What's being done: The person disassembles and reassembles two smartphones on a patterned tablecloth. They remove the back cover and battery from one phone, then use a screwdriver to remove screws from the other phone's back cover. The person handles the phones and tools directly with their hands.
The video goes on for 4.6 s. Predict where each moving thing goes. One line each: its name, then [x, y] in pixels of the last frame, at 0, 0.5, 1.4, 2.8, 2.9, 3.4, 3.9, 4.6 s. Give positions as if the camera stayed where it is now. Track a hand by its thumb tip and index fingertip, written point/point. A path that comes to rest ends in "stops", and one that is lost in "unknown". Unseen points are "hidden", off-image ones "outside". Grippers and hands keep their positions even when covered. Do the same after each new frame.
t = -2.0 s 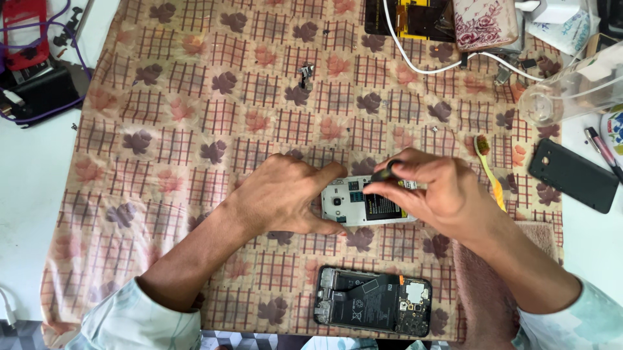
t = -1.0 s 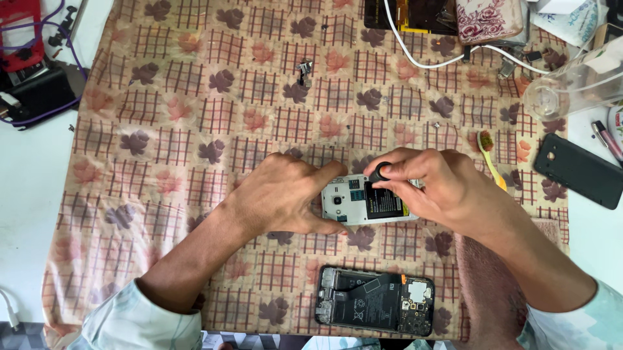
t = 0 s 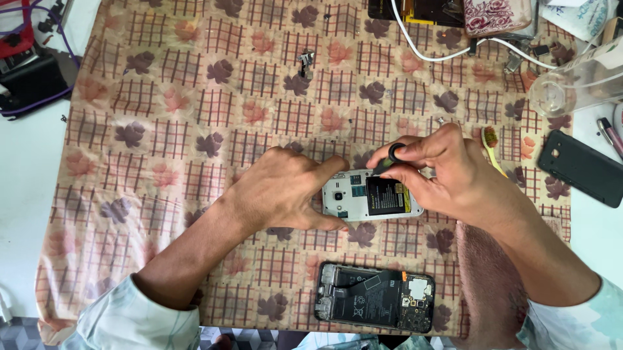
black and green precision screwdriver: [387, 162] [386, 162] [387, 156] [397, 130] [394, 130] [401, 131] [402, 129] [398, 137]
left hand: [337, 230]/[330, 171] [337, 227]/[331, 170] [337, 228]/[332, 169] [328, 162]/[320, 158] [327, 162]/[319, 158] [328, 162]/[327, 130] [333, 161]/[333, 151] [336, 170]/[329, 161]
right hand: [386, 174]/[411, 148] [385, 174]/[415, 151] [383, 170]/[400, 136] [394, 128]/[439, 124] [391, 131]/[435, 128] [396, 132]/[444, 117] [399, 124]/[443, 102] [394, 142]/[446, 124]

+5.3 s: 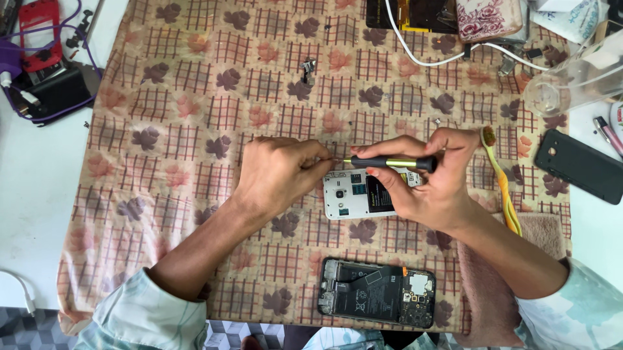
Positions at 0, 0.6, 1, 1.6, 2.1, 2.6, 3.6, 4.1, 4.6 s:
black and green precision screwdriver: [388, 162] [401, 151] [387, 169] [369, 198] [367, 202] [340, 221] [345, 216] [344, 211] [334, 221]
left hand: [328, 160]/[324, 158] [342, 174]/[334, 147] [327, 202]/[329, 174] [319, 212]/[327, 172] [320, 211]/[327, 174] [318, 207]/[328, 172] [319, 211]/[326, 179] [316, 208]/[324, 177] [320, 210]/[330, 176]
right hand: [379, 164]/[425, 152] [396, 154]/[439, 139] [382, 185]/[414, 139] [364, 208]/[388, 175] [362, 213]/[387, 192] [359, 228]/[350, 220] [336, 243]/[350, 213] [335, 239]/[341, 195] [337, 235]/[338, 212]

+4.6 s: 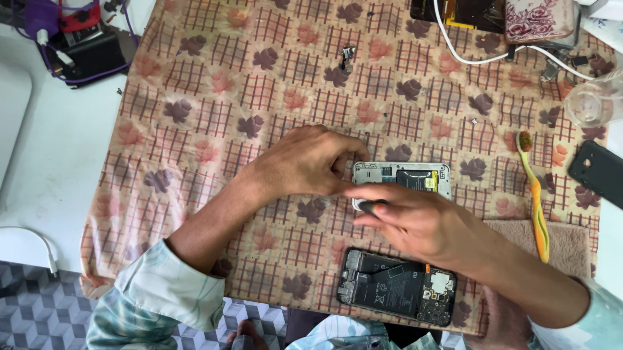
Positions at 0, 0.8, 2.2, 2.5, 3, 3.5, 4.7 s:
black and green precision screwdriver: [370, 207] [378, 199] [367, 203] [351, 209] [366, 197] [360, 216] [368, 221]
right hand: [368, 222]/[380, 197] [372, 223]/[378, 190] [361, 223]/[371, 203] [369, 213]/[354, 207] [364, 220]/[341, 192] [373, 220]/[367, 214] [371, 234]/[382, 220]

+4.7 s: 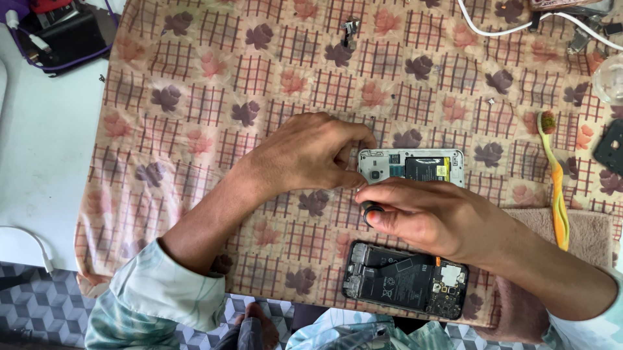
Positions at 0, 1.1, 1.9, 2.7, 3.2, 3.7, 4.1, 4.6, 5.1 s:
black and green precision screwdriver: [370, 209] [372, 206] [371, 210] [374, 196] [368, 207] [372, 202] [376, 200] [372, 198] [369, 203]
right hand: [373, 222]/[385, 209] [389, 207]/[390, 206] [375, 219]/[382, 210] [381, 197]/[397, 185] [374, 213]/[383, 202] [372, 213]/[380, 197] [364, 222]/[379, 211] [382, 198]/[380, 201] [377, 205]/[380, 200]

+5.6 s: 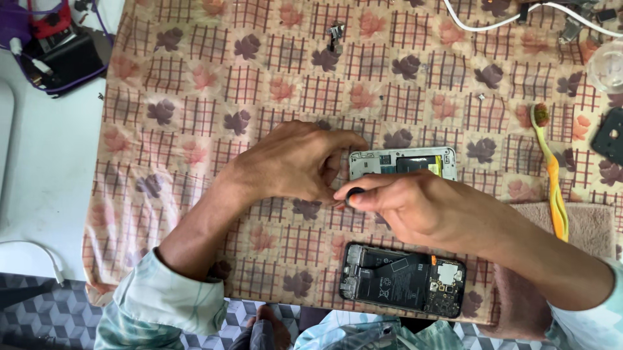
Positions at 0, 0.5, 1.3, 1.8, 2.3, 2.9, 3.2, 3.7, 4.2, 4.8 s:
black and green precision screwdriver: [354, 195] [354, 190] [427, 123] [482, 51] [470, 68] [453, 77] [450, 77] [449, 76] [446, 99] [442, 95]
left hand: [333, 201]/[360, 151] [350, 197]/[369, 148] [340, 173]/[353, 142] [327, 101]/[319, 104] [351, 116]/[362, 109] [358, 96]/[358, 93] [355, 83]/[356, 83] [352, 85]/[357, 86] [353, 100]/[355, 80] [355, 100]/[353, 77]
right hand: [366, 195]/[365, 187] [359, 206]/[372, 177] [414, 136]/[472, 106] [469, 47]/[508, 20] [453, 66]/[469, 66] [447, 66]/[456, 68] [443, 68]/[454, 68] [440, 72]/[449, 68] [449, 103]/[442, 89] [441, 101]/[435, 87]

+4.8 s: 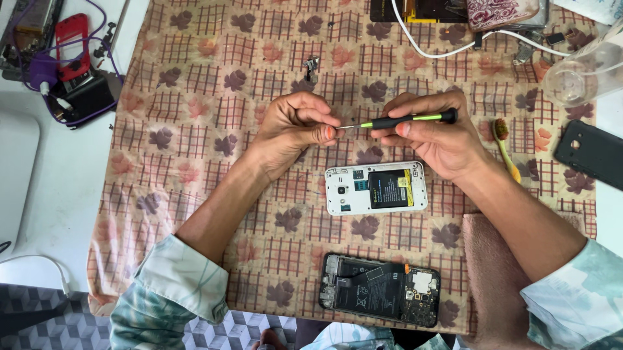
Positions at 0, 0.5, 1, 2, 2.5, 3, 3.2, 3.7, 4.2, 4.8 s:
black and green precision screwdriver: [402, 121] [396, 120] [405, 117] [447, 109] [448, 150] [436, 158] [432, 162] [460, 139] [450, 147] [450, 174]
left hand: [331, 130]/[328, 111] [325, 108]/[319, 94] [327, 109]/[321, 87] [329, 120]/[330, 98] [337, 136]/[333, 111] [337, 139]/[334, 115] [336, 130]/[336, 108] [343, 138]/[351, 114] [349, 151]/[349, 127] [340, 129]/[336, 118]
right hand: [402, 126]/[394, 114] [385, 128]/[382, 112] [394, 118]/[401, 108] [444, 108]/[490, 83] [444, 149]/[491, 123] [437, 160]/[480, 137] [434, 172]/[476, 144] [427, 143]/[431, 134] [428, 164]/[413, 138] [430, 175]/[441, 161]

